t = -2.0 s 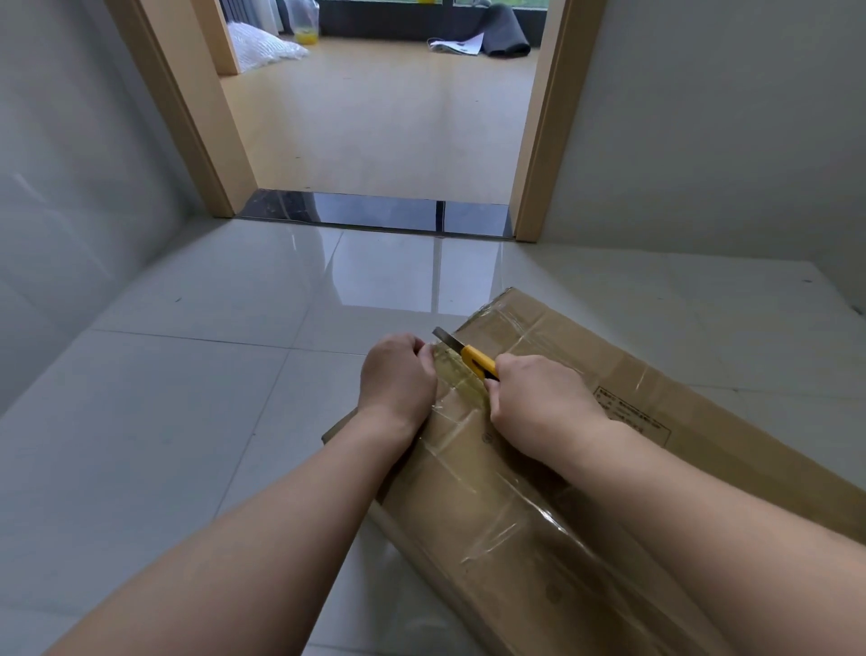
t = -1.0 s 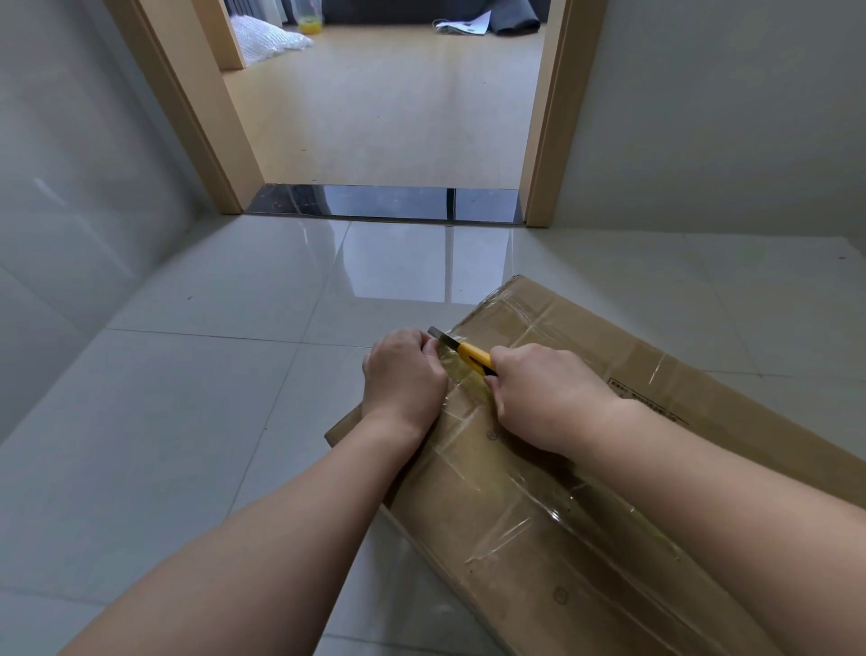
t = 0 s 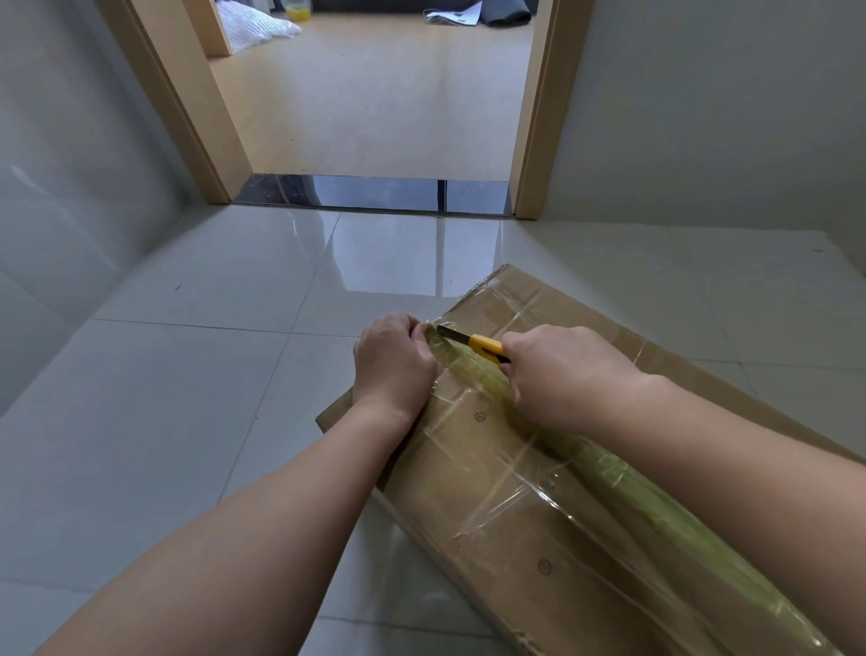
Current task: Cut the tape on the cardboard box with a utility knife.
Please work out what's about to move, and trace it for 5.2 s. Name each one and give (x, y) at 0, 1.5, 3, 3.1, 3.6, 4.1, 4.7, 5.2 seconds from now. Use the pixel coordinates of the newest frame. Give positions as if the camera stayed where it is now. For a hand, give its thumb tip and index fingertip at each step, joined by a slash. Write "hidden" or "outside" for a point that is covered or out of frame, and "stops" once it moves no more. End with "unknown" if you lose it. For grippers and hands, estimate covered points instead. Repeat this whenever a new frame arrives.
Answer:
yellow utility knife: (491, 349) (490, 358) (534, 388) (533, 390) (535, 390) (541, 392) (547, 390) (550, 394)
left hand: (418, 322)/(421, 328) (419, 321)/(421, 328) (428, 328)/(425, 315) (452, 354)/(460, 337) (455, 383)/(480, 366) (457, 382)/(479, 368) (466, 367)/(488, 364) (470, 367)/(482, 369)
right hand: (511, 358)/(515, 367) (523, 365)/(510, 368) (569, 402)/(542, 373) (547, 400)/(533, 362) (543, 395)/(558, 406) (548, 398)/(562, 408) (560, 390)/(564, 397) (560, 394)/(567, 404)

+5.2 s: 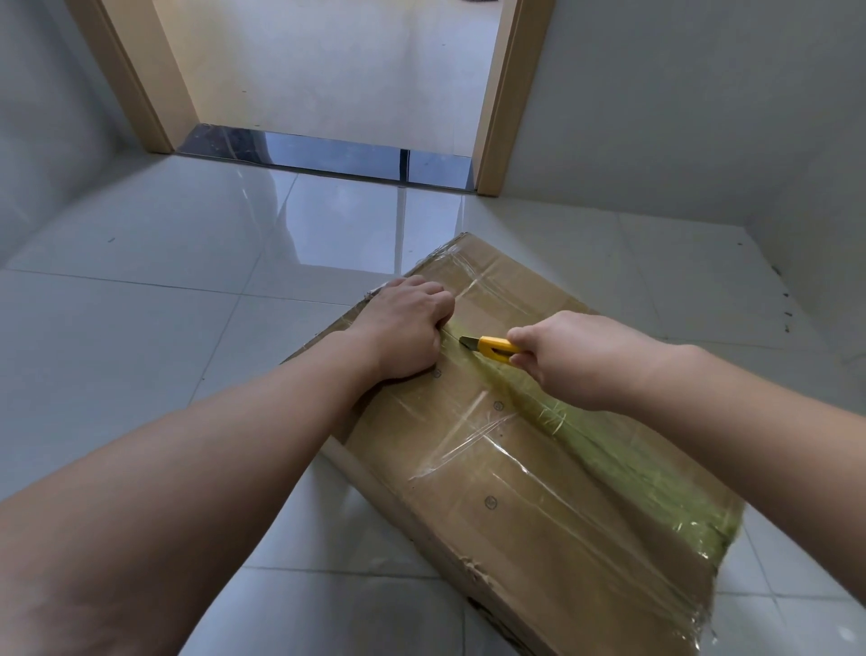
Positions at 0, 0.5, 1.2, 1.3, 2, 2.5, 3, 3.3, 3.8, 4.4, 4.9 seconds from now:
yellow utility knife: (502, 349) (507, 356) (514, 368) (523, 370) (578, 409) (601, 422) (612, 433) (623, 443) (651, 464) (687, 490) (699, 496)
left hand: (429, 325)/(440, 327) (427, 324)/(438, 326) (425, 326)/(435, 329) (425, 326)/(436, 329) (456, 345)/(472, 332) (514, 396)/(538, 387) (523, 396)/(535, 399) (523, 395)/(536, 399) (516, 395)/(531, 398) (568, 440)/(582, 423) (585, 453)/(594, 441)
right hand: (511, 349)/(518, 359) (515, 359)/(520, 371) (524, 367)/(530, 380) (534, 369)/(540, 381) (587, 413)/(587, 414) (610, 431)/(607, 430) (619, 437)/(620, 441) (636, 450)/(635, 450) (669, 473)/(666, 467) (709, 501)/(703, 490) (718, 505)/(725, 508)

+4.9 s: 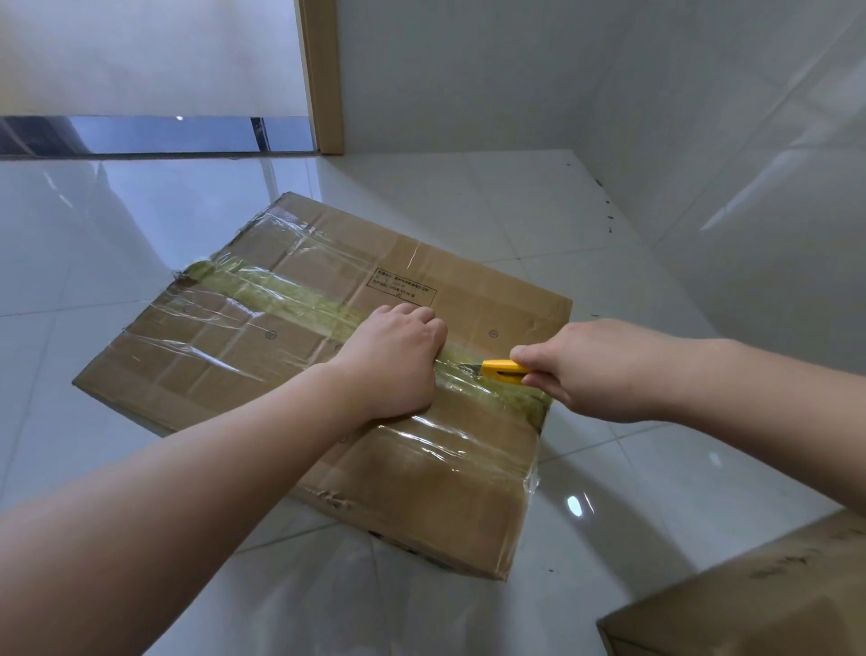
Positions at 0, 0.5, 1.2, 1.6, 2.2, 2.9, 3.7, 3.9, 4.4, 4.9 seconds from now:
yellow utility knife: (509, 369) (525, 376) (544, 388) (550, 394) (607, 420) (534, 378) (631, 433) (677, 417) (757, 362) (750, 413)
left hand: (422, 363)/(432, 352) (421, 362)/(429, 352) (445, 379)/(455, 369) (441, 379)/(453, 372) (440, 378)/(452, 369) (424, 357)/(424, 345) (418, 358)/(415, 353) (420, 359)/(419, 353) (567, 362)/(569, 350) (641, 402)/(644, 387)
right hand: (520, 371)/(530, 373) (535, 374)/(546, 378) (546, 381)/(558, 384) (555, 390)/(557, 386) (605, 420)/(596, 411) (526, 368)/(539, 376) (631, 424)/(633, 415) (668, 416)/(668, 413) (673, 354)/(651, 329) (724, 422)/(733, 427)

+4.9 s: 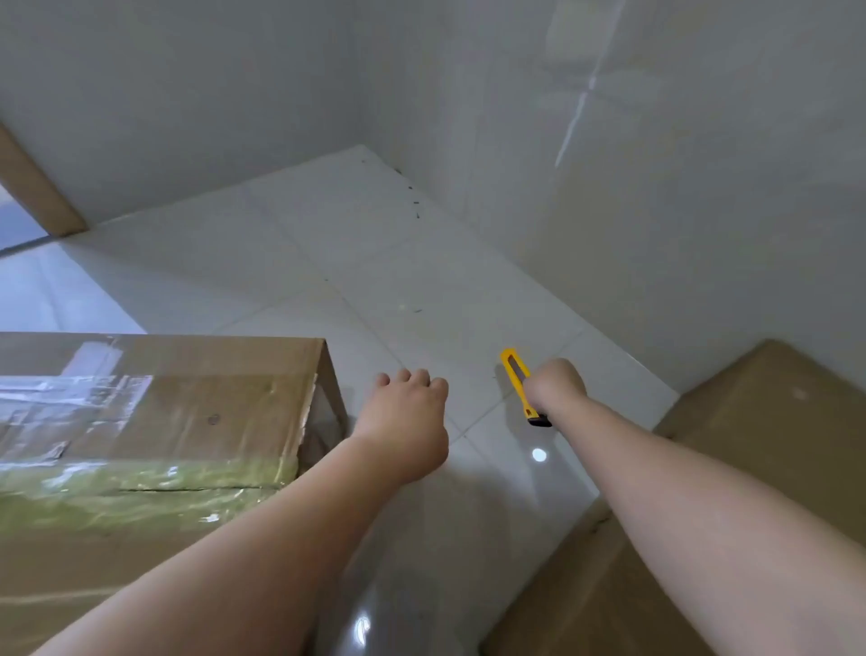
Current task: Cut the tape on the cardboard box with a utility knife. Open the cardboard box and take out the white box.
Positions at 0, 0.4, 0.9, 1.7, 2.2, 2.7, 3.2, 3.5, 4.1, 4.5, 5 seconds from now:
yellow utility knife: (522, 387) (517, 401) outside stops
brown cardboard box: (135, 480) (135, 480) (135, 480) (125, 525) (84, 560) (146, 501) (168, 492) (178, 481) (97, 501) (27, 559) (92, 574)
left hand: (429, 414)/(436, 393) (439, 420)/(446, 402) (281, 399)/(290, 394) outside/(21, 533) outside outside outside outside outside outside outside
right hand: (537, 385)/(539, 391) (535, 406)/(530, 412) (300, 355)/(309, 314) (209, 503)/(172, 449) (125, 411)/(99, 396) (344, 294)/(304, 258) (252, 379)/(279, 301) (234, 411)/(300, 367) (36, 427)/(125, 446) (76, 570)/(118, 566) outside/(185, 579)

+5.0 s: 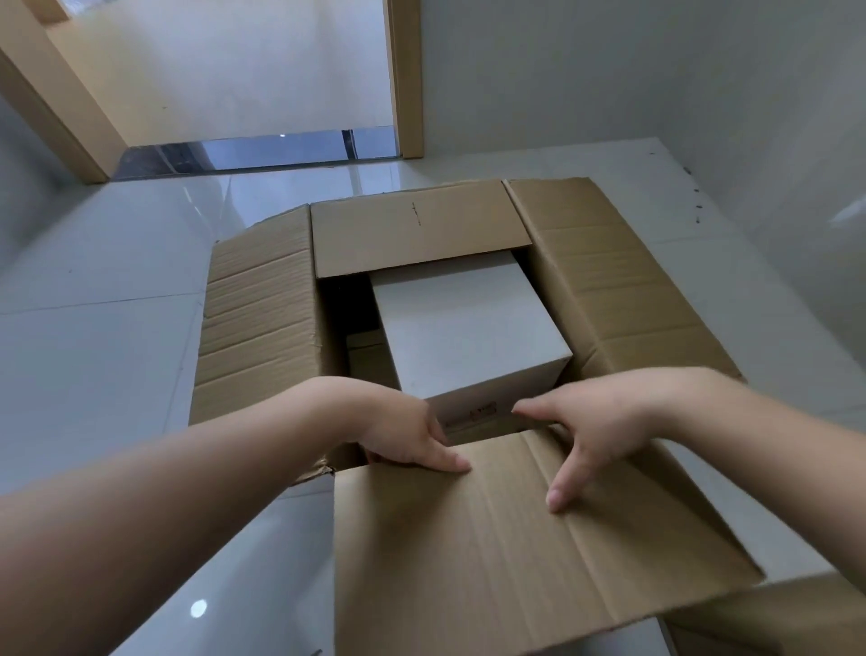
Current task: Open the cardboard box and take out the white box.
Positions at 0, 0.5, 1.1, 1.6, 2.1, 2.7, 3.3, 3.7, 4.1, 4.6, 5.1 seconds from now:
brown cardboard box: (453, 372) (468, 424) (478, 456) (476, 409) (472, 395) (463, 411) stops
white box: (467, 335) (467, 335) (467, 335) (467, 335) (467, 335) (478, 382) (473, 395) (466, 374) (529, 159) hidden outside
left hand: (475, 466)/(449, 471) (496, 573)/(465, 553) (474, 407)/(478, 393) (417, 287)/(416, 214) (406, 261)/(395, 235) (443, 361)/(393, 307) (462, 386)/(413, 327) (466, 375)/(418, 310) (512, 219)/(450, 150) outside outside
right hand: (546, 509)/(507, 405) (570, 582)/(561, 521) (491, 450)/(490, 418) (481, 288)/(488, 219) (434, 266)/(452, 221) (493, 337)/(532, 294) (483, 382)/(541, 328) (485, 374)/(545, 322) (548, 221)/(643, 182) outside outside

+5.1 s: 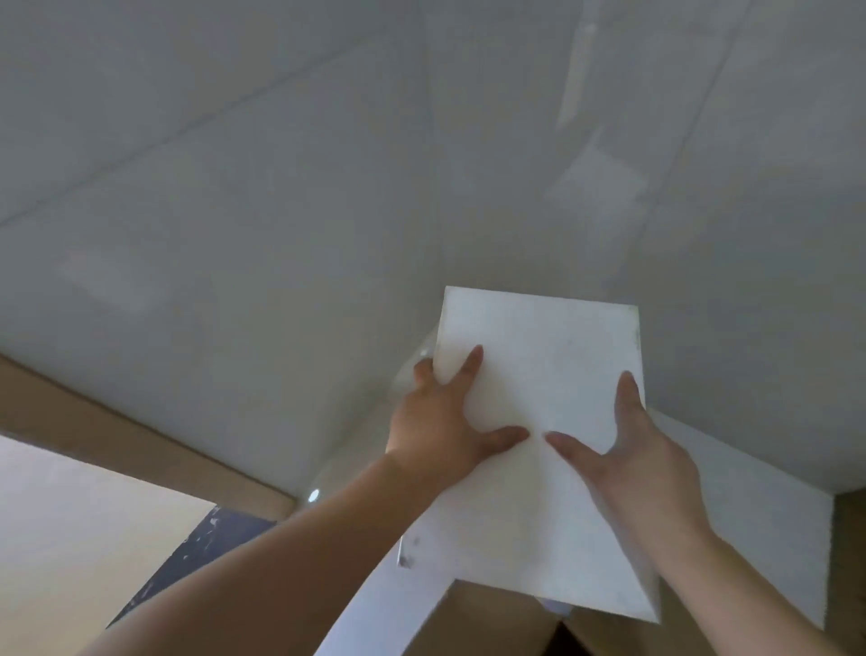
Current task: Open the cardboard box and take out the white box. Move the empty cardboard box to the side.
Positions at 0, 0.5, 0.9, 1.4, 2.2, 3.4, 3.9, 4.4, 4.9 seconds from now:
brown cardboard box: (534, 629) (534, 629) (534, 629) (534, 629) (534, 629) (534, 629) outside outside outside
white box: (534, 440) (386, 457) stops
left hand: (525, 431)/(474, 343) (373, 451)/(365, 398) (376, 459)/(377, 409) (366, 450)/(364, 417) (492, 541)/(457, 482) outside outside outside outside
right hand: (552, 432)/(628, 368) (384, 460)/(440, 432) (385, 469)/(437, 449) (389, 468)/(431, 446) (626, 454)/(643, 401) outside outside/(607, 636) outside outside

